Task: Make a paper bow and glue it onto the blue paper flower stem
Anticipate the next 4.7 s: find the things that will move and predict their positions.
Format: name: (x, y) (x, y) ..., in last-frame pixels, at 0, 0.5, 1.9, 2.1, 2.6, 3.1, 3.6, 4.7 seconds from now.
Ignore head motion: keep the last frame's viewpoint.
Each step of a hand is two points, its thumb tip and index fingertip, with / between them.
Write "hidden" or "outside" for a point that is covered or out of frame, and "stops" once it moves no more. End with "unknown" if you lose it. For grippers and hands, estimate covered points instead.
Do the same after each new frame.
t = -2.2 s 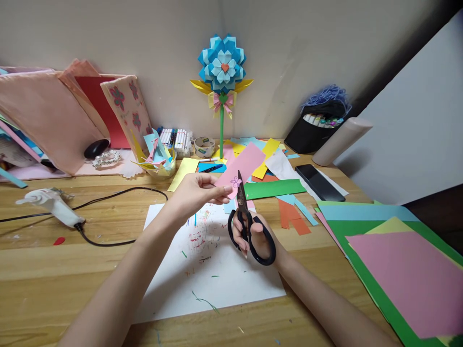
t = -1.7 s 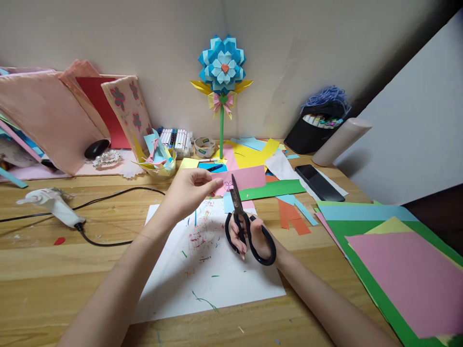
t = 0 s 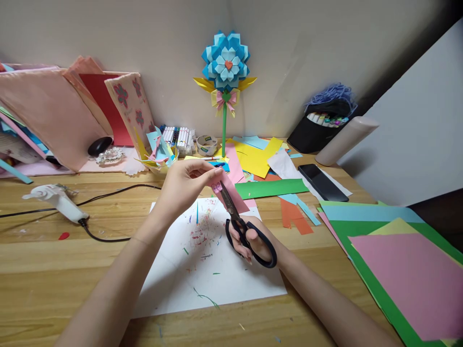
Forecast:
black scissors: (239, 224) (233, 234) (238, 218) (223, 219) (195, 232) (197, 227) (196, 236) (197, 237)
pink paper strip: (231, 195) (210, 211) (239, 189) (227, 200) (191, 206) (193, 203) (192, 206) (190, 209)
tiny pink paper cutout: (217, 187) (203, 201) (222, 186) (209, 200) (174, 210) (178, 206) (182, 210) (180, 213)
left hand: (226, 170)/(222, 178) (220, 186)/(212, 196) (224, 182)/(215, 188) (209, 199)/(204, 204) (172, 213)/(173, 215) (176, 211)/(175, 215) stops
right hand: (251, 232)/(237, 239) (246, 248)/(237, 250) (250, 208)/(227, 229) (230, 212)/(221, 237) (207, 212)/(188, 247) (206, 215)/(191, 250) (210, 220)/(194, 253) (208, 227)/(196, 254)

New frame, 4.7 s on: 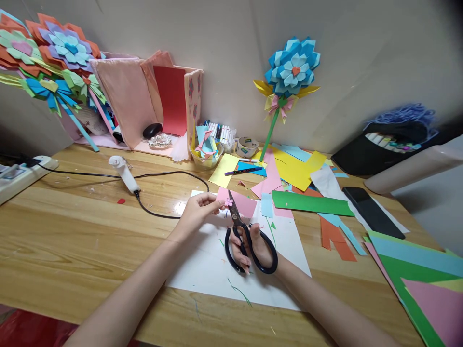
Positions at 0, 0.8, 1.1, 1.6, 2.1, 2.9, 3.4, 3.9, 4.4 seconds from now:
black scissors: (242, 229) (241, 230) (241, 231) (240, 230) (240, 230) (240, 232) (240, 240) (241, 230) (241, 232)
pink paper strip: (238, 202) (237, 206) (236, 207) (234, 207) (231, 209) (225, 212) (212, 215) (224, 198) (222, 202)
tiny pink paper cutout: (228, 203) (226, 204) (225, 204) (224, 203) (222, 203) (220, 203) (214, 206) (221, 195) (219, 199)
left hand: (226, 202)/(224, 206) (226, 200)/(220, 207) (224, 199)/(220, 205) (224, 199)/(220, 205) (222, 196)/(218, 203) (219, 194)/(216, 200) (221, 195)/(217, 200) (223, 198)/(220, 205) (221, 200)/(219, 207)
right hand: (258, 223)/(237, 245) (259, 224)/(237, 248) (260, 225)/(237, 248) (259, 226)/(238, 248) (260, 222)/(237, 248) (258, 227)/(238, 250) (256, 235)/(239, 257) (258, 224)/(238, 247) (259, 224)/(239, 249)

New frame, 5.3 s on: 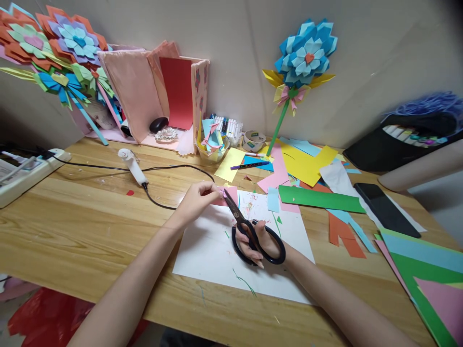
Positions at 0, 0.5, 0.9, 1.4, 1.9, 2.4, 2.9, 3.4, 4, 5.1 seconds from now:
pink paper strip: (226, 197) (225, 196) (226, 197) (231, 202) (232, 202) (231, 201) (226, 201) (227, 198) (226, 197) (217, 189)
left hand: (224, 194)/(219, 201) (225, 191)/(220, 199) (225, 192)/(219, 200) (231, 200)/(227, 206) (233, 199)/(227, 206) (232, 197)/(227, 204) (227, 194)/(224, 201) (227, 192)/(221, 201) (227, 193)/(221, 201) (221, 189)/(219, 197)

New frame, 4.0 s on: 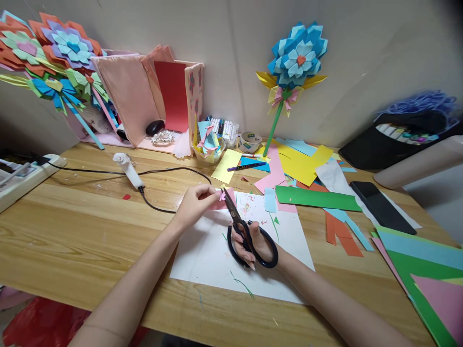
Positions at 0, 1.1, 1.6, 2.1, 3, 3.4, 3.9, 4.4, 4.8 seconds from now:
black scissors: (241, 227) (240, 227) (241, 227) (241, 226) (240, 227) (240, 227) (257, 212) (268, 204) (275, 200)
pink paper strip: (222, 200) (213, 192) (213, 195) (213, 194) (213, 195) (213, 194) (215, 209) (206, 197) (206, 197)
tiny pink paper cutout: (222, 196) (218, 193) (220, 195) (221, 195) (221, 196) (220, 195) (217, 190) (229, 198) (242, 212)
left hand: (223, 195)/(217, 203) (217, 192)/(215, 200) (219, 193)/(215, 201) (221, 192)/(217, 202) (220, 193)/(216, 202) (219, 193)/(215, 201) (217, 187)/(213, 195) (232, 199)/(226, 206) (244, 214)/(238, 218)
right hand: (257, 223)/(239, 243) (257, 225)/(239, 246) (259, 222)/(238, 245) (257, 222)/(238, 244) (258, 222)/(238, 244) (256, 224)/(238, 245) (262, 203)/(249, 221) (262, 200)/(263, 200) (244, 211)/(242, 213)

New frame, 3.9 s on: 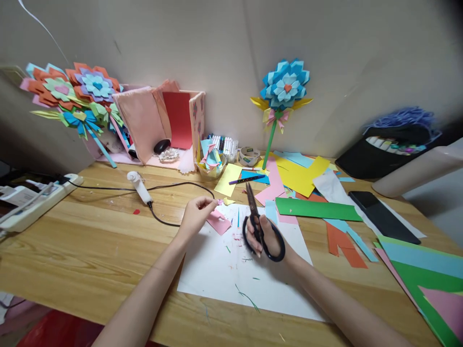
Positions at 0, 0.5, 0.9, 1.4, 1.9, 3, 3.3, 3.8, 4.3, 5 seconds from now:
black scissors: (258, 224) (267, 215) (271, 212) stops
pink paper strip: (218, 222) (207, 208) stops
tiny pink paper cutout: (220, 203) (231, 210) (244, 224) (245, 224) (247, 228) (250, 227) (246, 223) (246, 229) (249, 226) (246, 222)
left hand: (220, 200)/(217, 208) (234, 212)/(229, 218) (246, 226)/(240, 229) (246, 223)/(246, 229) (248, 229)/(247, 234) (249, 229)/(245, 226) (248, 225)/(243, 225) (249, 232)/(245, 234) (249, 228)/(247, 228) (249, 225)/(247, 226)
right hand: (261, 215)/(251, 233) (263, 212)/(264, 212) (246, 223)/(245, 225) (250, 223)/(246, 223) (251, 228)/(257, 222) (251, 228)/(258, 223) (253, 223)/(256, 221) (250, 229)/(246, 231) (252, 227)/(249, 228) (252, 225)/(251, 225)

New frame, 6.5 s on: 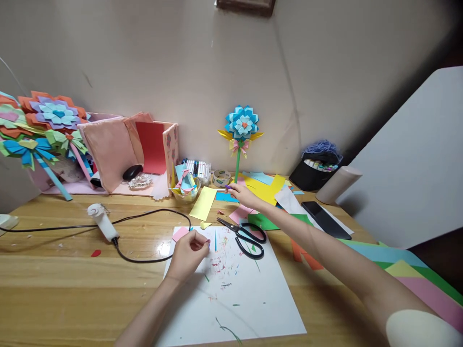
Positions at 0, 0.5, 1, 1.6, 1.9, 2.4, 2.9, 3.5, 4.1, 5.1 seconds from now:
tiny pink paper cutout: (209, 242) (210, 244) (224, 254) (231, 257) stops
black and blue marker pen: (242, 191) (253, 203) (261, 278) (270, 267) (267, 258) (263, 255) (262, 254) stops
purple pen cap: (227, 187) (220, 209) stops
left hand: (209, 244)/(206, 248) (211, 244)/(208, 248) (220, 257)/(222, 256) (226, 260)/(226, 263) stops
right hand: (228, 189)/(225, 193) (223, 209)/(226, 200) (248, 244)/(241, 245) (241, 259)/(240, 253) (239, 262)/(239, 259) (238, 263)/(238, 260) (237, 262)/(238, 260) stops

